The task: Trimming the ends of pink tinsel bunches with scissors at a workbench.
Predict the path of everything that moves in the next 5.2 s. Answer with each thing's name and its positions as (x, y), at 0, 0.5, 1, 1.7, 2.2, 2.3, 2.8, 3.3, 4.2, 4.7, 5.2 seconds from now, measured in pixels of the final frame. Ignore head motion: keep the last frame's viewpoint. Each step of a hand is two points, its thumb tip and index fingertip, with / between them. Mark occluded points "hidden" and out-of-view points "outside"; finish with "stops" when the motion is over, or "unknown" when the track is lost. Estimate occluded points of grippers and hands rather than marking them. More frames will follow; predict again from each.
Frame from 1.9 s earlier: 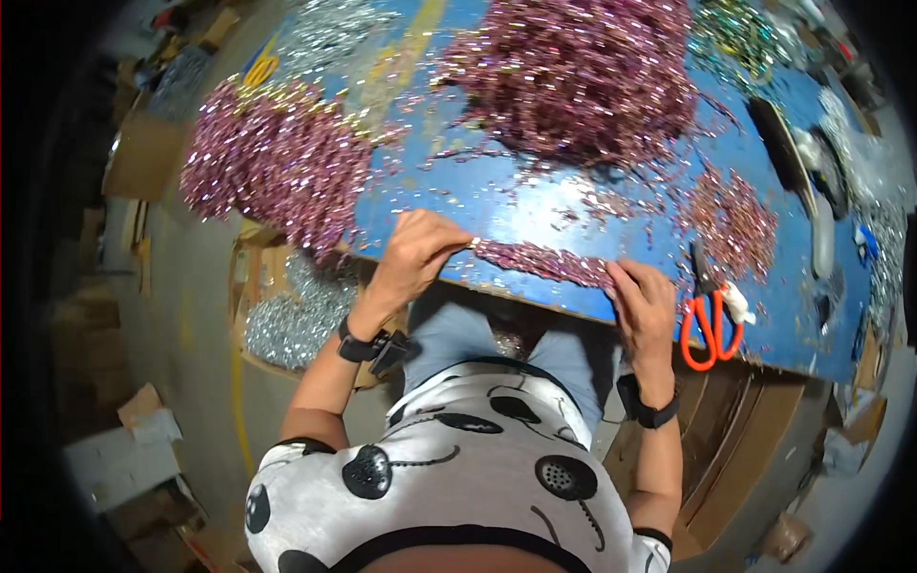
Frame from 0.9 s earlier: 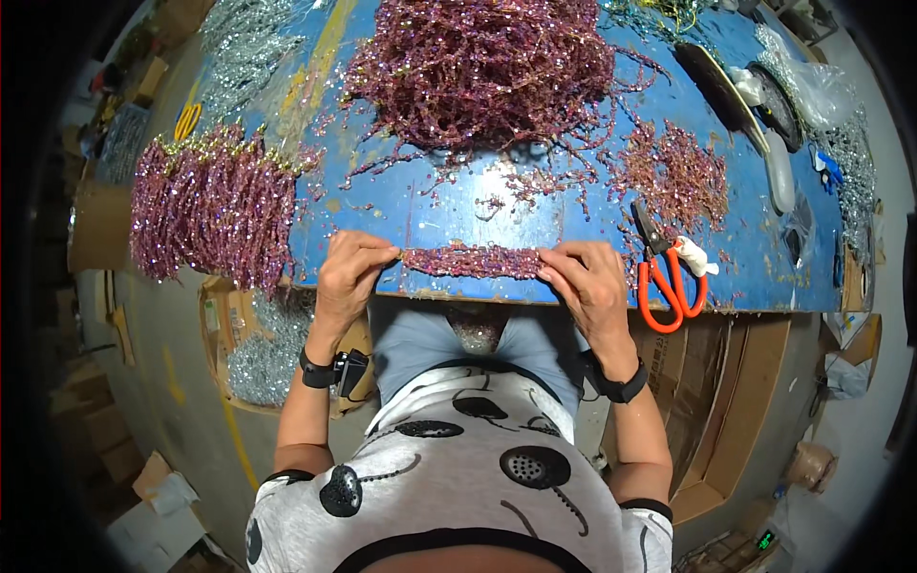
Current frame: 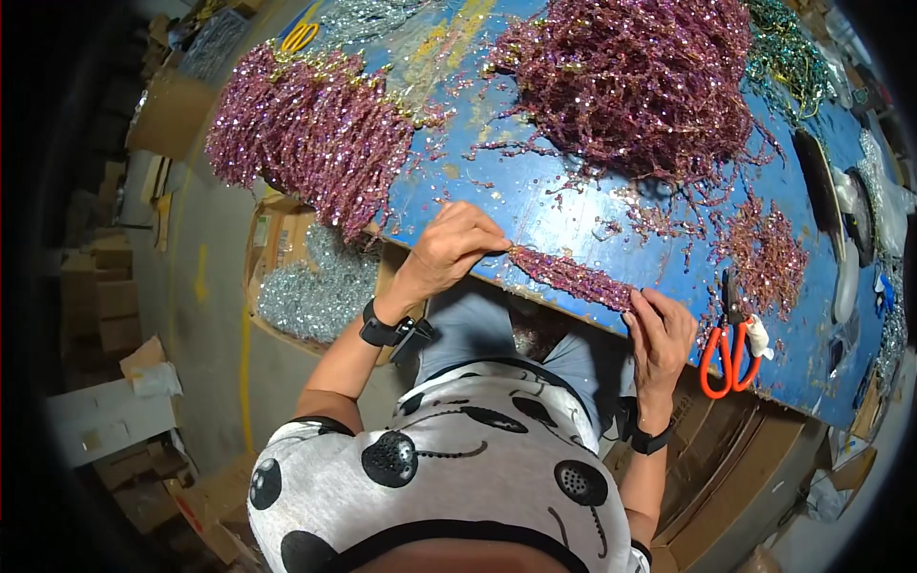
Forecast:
pink tinsel bunch with gold cap: (572, 278) (575, 279) (573, 278) (426, 316) (324, 126) hidden hidden hidden hidden hidden hidden
pink tinsel bunch with gold cap: hidden hidden hidden hidden hidden hidden hidden outside (355, 56) (589, 296) (474, 163)
left hand: (490, 249)/(504, 245) (476, 245)/(493, 237) (492, 252)/(503, 246) (383, 232)/(389, 200) (349, 92)/(350, 90) (352, 89)/(352, 88) (569, 75)/(575, 55) outside (203, 86)/(238, 4) (595, 207)/(614, 193) (417, 107)/(431, 77)
right hand: (630, 316)/(638, 293) (669, 342)/(682, 328) (606, 313)/(630, 275) (528, 370)/(519, 340) (574, 363)/(571, 331) (583, 366)/(580, 335) (587, 368)/(584, 337) (601, 365)/(600, 333) (621, 352)/(640, 305) (569, 353)/(572, 331) (720, 275)/(744, 251)

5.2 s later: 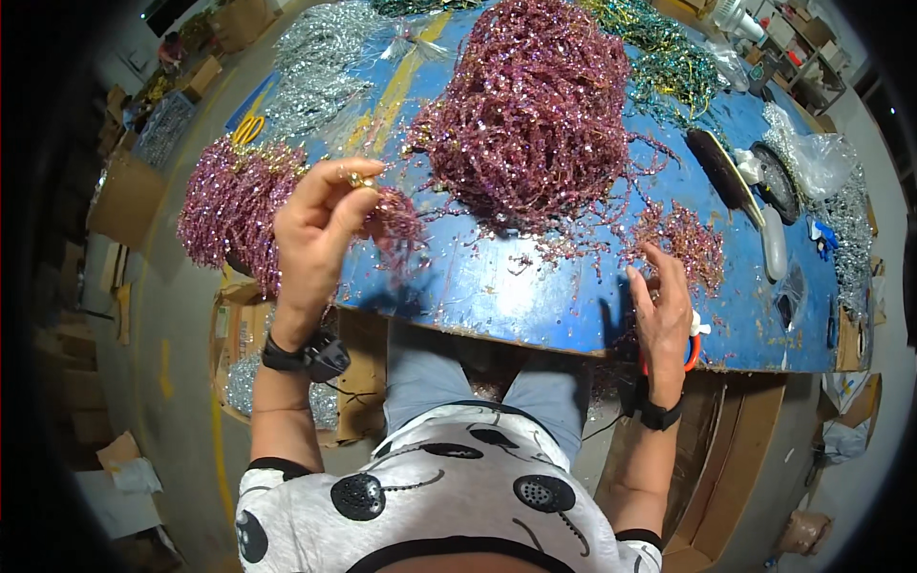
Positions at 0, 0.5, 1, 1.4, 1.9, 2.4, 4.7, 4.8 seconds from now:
pink tinsel bunch with gold cap: (394, 222) (509, 262) (551, 323) (511, 306) (526, 308) (511, 308) (503, 302) (504, 301)
left hand: (351, 187)/(359, 164) (446, 186)/(459, 174) (528, 323)/(549, 296) (446, 271)/(455, 261) (448, 295)/(454, 286) (438, 298)/(443, 289) (569, 324)/(575, 309) (569, 323)/(574, 310)
right hand: (632, 276)/(649, 248) (532, 342)/(514, 326) (490, 365)/(567, 235) (556, 350)/(553, 315) (581, 347)/(587, 296) (571, 334)/(571, 304) (590, 327)/(596, 313) (595, 328)/(603, 313)

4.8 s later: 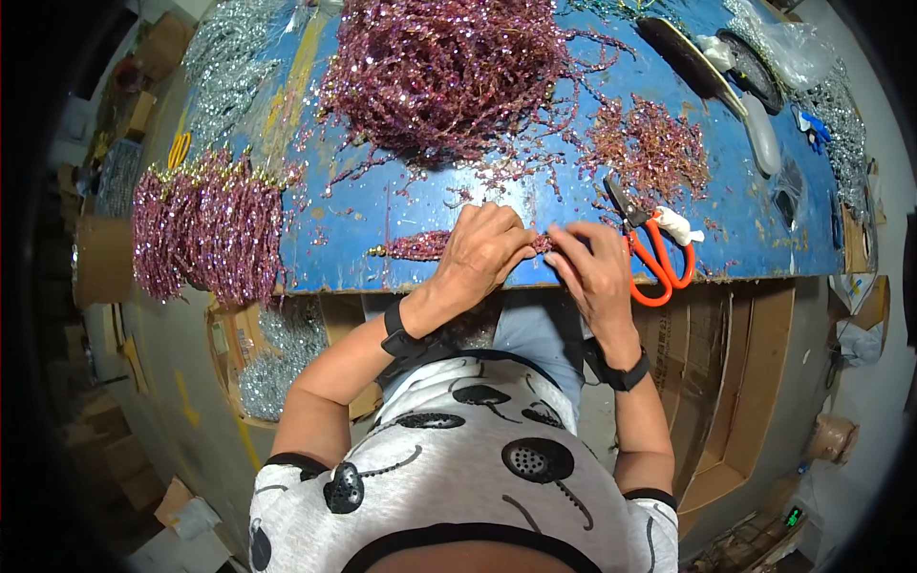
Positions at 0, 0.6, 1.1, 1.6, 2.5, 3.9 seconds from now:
orange-handled scissors: (648, 239) (648, 247) (569, 324) (556, 330) (551, 325) (557, 320)
left hand: (530, 254)/(532, 237) (526, 249)/(528, 237) (522, 242)/(523, 227) (532, 265)/(539, 250) stops
right hand: (562, 253)/(566, 234) (661, 272)/(680, 258) (540, 377)/(563, 310) (524, 379)/(556, 304) (539, 339)/(547, 336) (547, 326)/(542, 331)

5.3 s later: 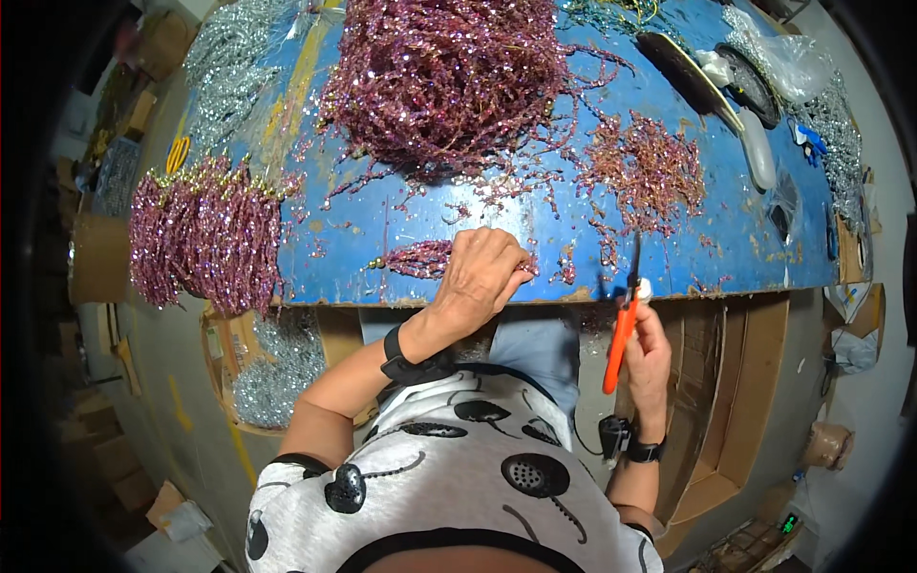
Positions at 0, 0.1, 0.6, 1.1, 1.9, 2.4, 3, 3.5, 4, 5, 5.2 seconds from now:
pink tinsel bunch with gold cap: (444, 259) (443, 257) (451, 254) (440, 256) (465, 257) (467, 260) (456, 266) (466, 266) (455, 266) stops
orange-handled scissors: (628, 315) (610, 327) (619, 284) (631, 247) (631, 247) (631, 247) (631, 247) (634, 249) (648, 267) (573, 327) (604, 318)
left hand: (525, 277)/(524, 260) (523, 272)/(522, 258) (413, 244)/(412, 228) (379, 263)/(380, 246) (374, 267)/(383, 256) (383, 266)/(390, 256) (369, 280)/(377, 270) (489, 262)/(498, 250) (519, 256)/(520, 250) (523, 269)/(526, 262) (510, 263)/(523, 253)
right hand: (615, 336)/(621, 305) (608, 344)/(601, 318) (607, 310)/(637, 271) (505, 279)/(497, 240) (546, 249)/(550, 233) (549, 255)/(552, 238) (537, 280)/(540, 254) (647, 286)/(665, 261) (642, 299)/(669, 275) (575, 352)/(578, 329) (587, 348)/(594, 328)

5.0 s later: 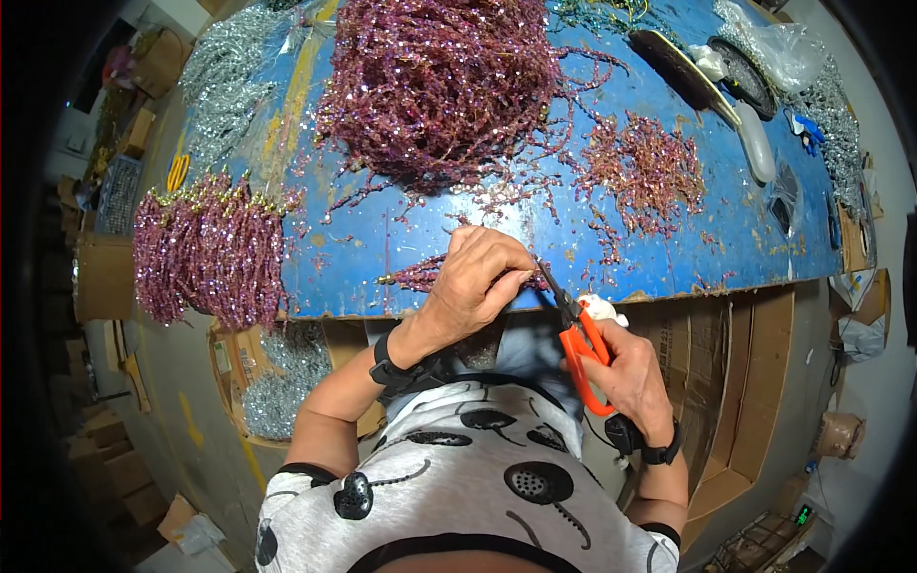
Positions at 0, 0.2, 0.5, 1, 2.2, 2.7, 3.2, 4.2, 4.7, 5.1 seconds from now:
pink tinsel bunch with gold cap: (447, 275) (452, 273) (455, 273) (456, 273) (469, 273) (469, 274) (473, 271) (460, 275) (437, 273) (158, 373)
orange-handled scissors: (576, 331) (607, 321) (603, 322) (575, 335) (652, 263) stops
left hand: (523, 275)/(526, 268) (511, 270)/(523, 259) (520, 258)/(527, 242) (515, 256)/(518, 245) (381, 288)/(375, 261) (378, 284)/(377, 271) (386, 281)/(387, 272) (356, 287)/(359, 272) (352, 300)/(347, 282) (115, 346)/(119, 326)
right hand: (580, 356)/(582, 333) (591, 351)/(598, 330) (587, 364)/(593, 325) (552, 388)/(576, 327) (649, 282)/(674, 252) (557, 283)/(559, 263) (546, 274)/(541, 243) (565, 275)/(565, 259) (564, 294)/(566, 277) (592, 286)/(591, 269)

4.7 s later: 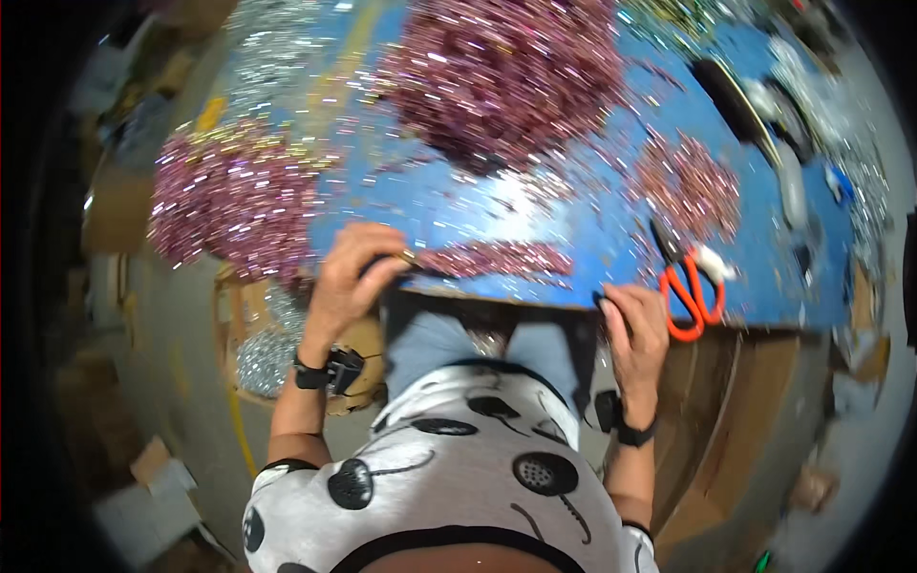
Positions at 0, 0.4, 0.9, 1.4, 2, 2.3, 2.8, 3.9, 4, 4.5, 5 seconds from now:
pink tinsel bunch with gold cap: (491, 259) (177, 301) (199, 178) hidden hidden hidden hidden hidden hidden hidden hidden
left hand: (400, 268)/(401, 248) (135, 263)/(143, 243) (217, 135)/(214, 130) (371, 291)/(376, 258) (445, 330)/(453, 300) (458, 310)/(450, 301) (465, 308)/(450, 301) (468, 306)/(450, 300) (468, 307)/(451, 301) (448, 323)/(446, 304) (429, 134)/(426, 117)
right hand: (607, 306)/(612, 291) (633, 305)/(636, 288) (627, 316)/(632, 301) (620, 307)/(624, 294) (622, 300)/(623, 290) (623, 285)/(626, 277) stops

